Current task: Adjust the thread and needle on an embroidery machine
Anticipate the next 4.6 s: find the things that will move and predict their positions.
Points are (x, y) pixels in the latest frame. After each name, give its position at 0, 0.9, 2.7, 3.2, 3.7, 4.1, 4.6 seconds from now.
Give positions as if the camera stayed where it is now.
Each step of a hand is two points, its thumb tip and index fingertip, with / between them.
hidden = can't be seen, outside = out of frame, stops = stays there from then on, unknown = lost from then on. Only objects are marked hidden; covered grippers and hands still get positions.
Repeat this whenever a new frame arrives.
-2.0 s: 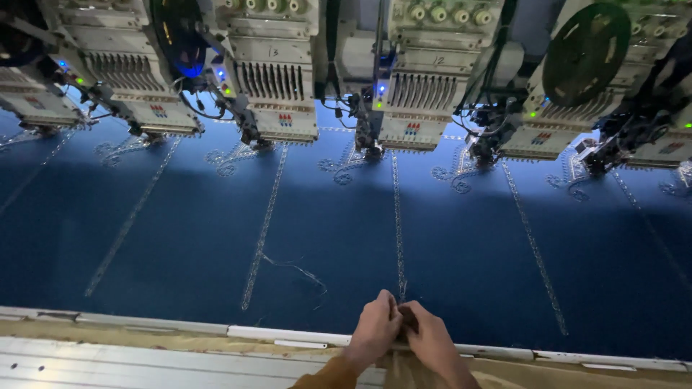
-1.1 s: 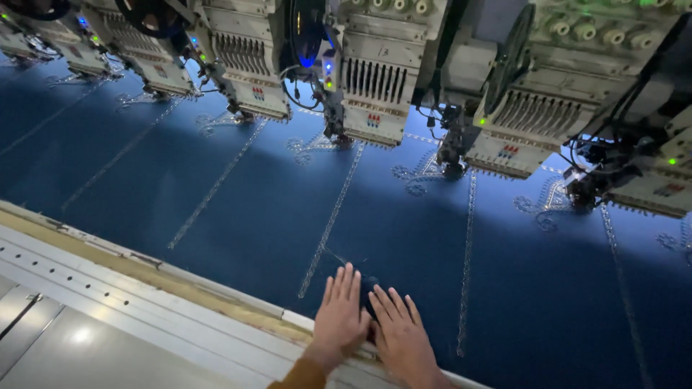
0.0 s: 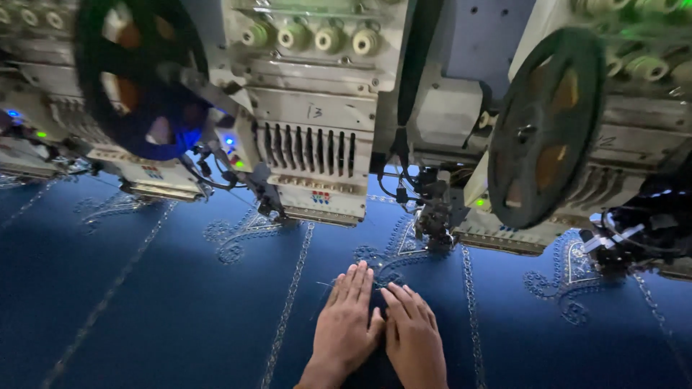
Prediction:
left hand: (379, 310)/(371, 269) (373, 296)/(354, 265) unknown
right hand: (391, 315)/(383, 291) (368, 216)/(366, 219) (460, 243)/(459, 225) (463, 221)/(460, 209) (411, 268)/(407, 266) (349, 229)/(362, 206) (344, 285)/(337, 264)

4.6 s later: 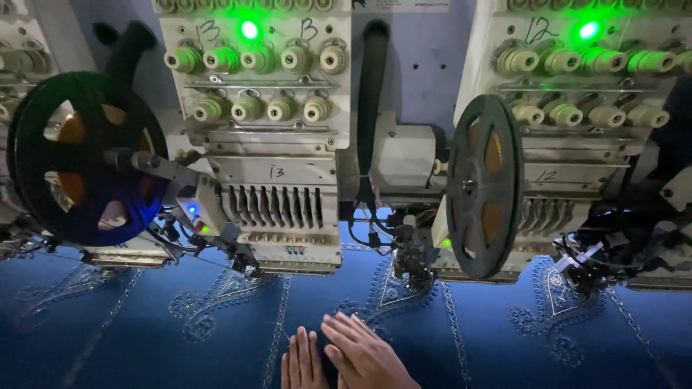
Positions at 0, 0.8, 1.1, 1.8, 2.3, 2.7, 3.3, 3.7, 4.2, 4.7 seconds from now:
loose light thread strand: hidden (336, 343) (282, 351) (283, 352) hidden hidden hidden outside outside (215, 374)
left hand: (327, 356)/(312, 332) (341, 333)/(311, 299) outside/(315, 352) outside (341, 375)/(296, 348) outside/(328, 372) outside outside/(276, 385) outside (205, 383)/(209, 385)
right hand: (328, 348)/(319, 322) (370, 363)/(366, 336) (366, 376)/(361, 346) (376, 381)/(358, 360) outside/(376, 382) outside/(375, 384) outside outside/(423, 388) outside (278, 337)/(289, 317)

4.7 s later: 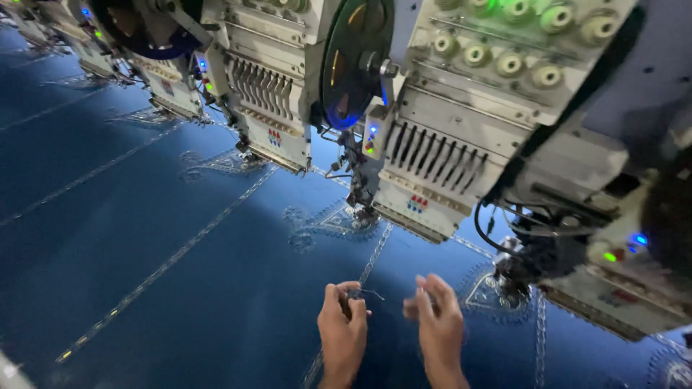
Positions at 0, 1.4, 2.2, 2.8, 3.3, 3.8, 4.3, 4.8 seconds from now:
loose light thread strand: (365, 293) (364, 283) (304, 206) (301, 218) (273, 240) (268, 239) (263, 240) (267, 233)
left hand: (355, 295)/(357, 299) (354, 284)/(343, 304) (314, 215)/(299, 201) (297, 209)/(302, 214) (273, 234)/(277, 239) (263, 236)/(270, 245) (261, 237)/(268, 246) (268, 229)/(277, 238)
right hand: (422, 290)/(430, 277) (406, 239)/(409, 239) (334, 256)/(334, 258) (331, 256)/(330, 256) (339, 247)/(339, 250) (345, 206)/(344, 216) (327, 206)/(331, 213) (327, 204)/(342, 211)

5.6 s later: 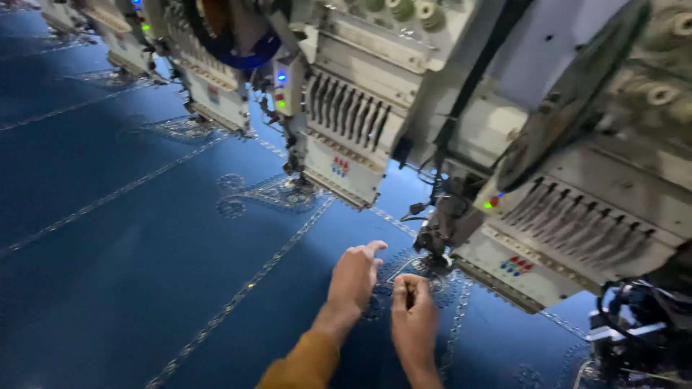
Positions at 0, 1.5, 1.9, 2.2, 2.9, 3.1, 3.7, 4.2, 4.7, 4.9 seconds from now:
loose light thread strand: (378, 263) (381, 273) (355, 260) (380, 280) (346, 269) (347, 262) hidden hidden hidden hidden
left hand: (377, 261)/(384, 244) (381, 258)/(372, 259) (356, 245)/(356, 252) (375, 271)/(371, 274) (333, 247)/(339, 250) (343, 252)/(348, 259) (382, 254)/(369, 226) (383, 264)/(371, 231) (354, 340)/(314, 294) outside/(359, 347)
right hand: (400, 281)/(398, 285) (395, 284)/(393, 285) (398, 285)/(396, 284) (402, 287)/(398, 286) (402, 286)/(399, 283) (399, 287)/(397, 281) (389, 289)/(384, 282) (391, 289)/(385, 286) (382, 314)/(378, 308) (428, 371)/(424, 354)

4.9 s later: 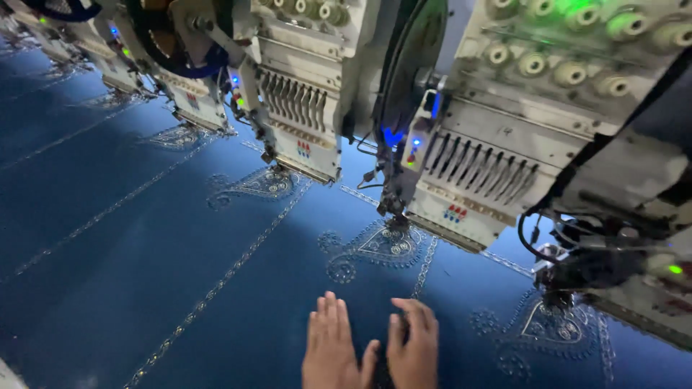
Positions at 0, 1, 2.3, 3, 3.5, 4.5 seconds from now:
loose light thread strand: hidden hidden (412, 314) (411, 280) stops
left hand: (375, 336)/(338, 297) (457, 362)/(426, 316) (407, 321)/(405, 321) (407, 277)/(409, 280) (404, 278)/(409, 284) (403, 282)/(409, 287)
right hand: (398, 311)/(395, 298) (450, 260)/(449, 272) (439, 257)/(437, 270) (433, 262)/(432, 260) (448, 274)/(439, 275) (441, 271)/(443, 282)

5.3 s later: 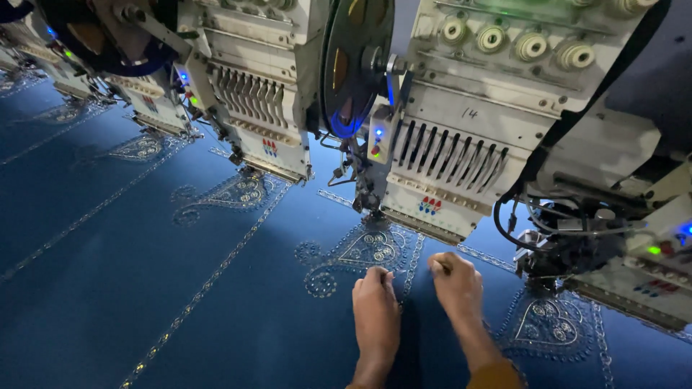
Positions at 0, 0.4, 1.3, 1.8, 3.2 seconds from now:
loose light thread strand: (394, 274) (395, 275) (427, 332) outside (373, 382)
left hand: (388, 277)/(392, 282) (391, 278)/(393, 281) (410, 332)/(417, 326) outside outside/(407, 385)
right hand: (434, 263)/(427, 265) (420, 255)/(417, 263) (423, 367)/(418, 360) outside outside

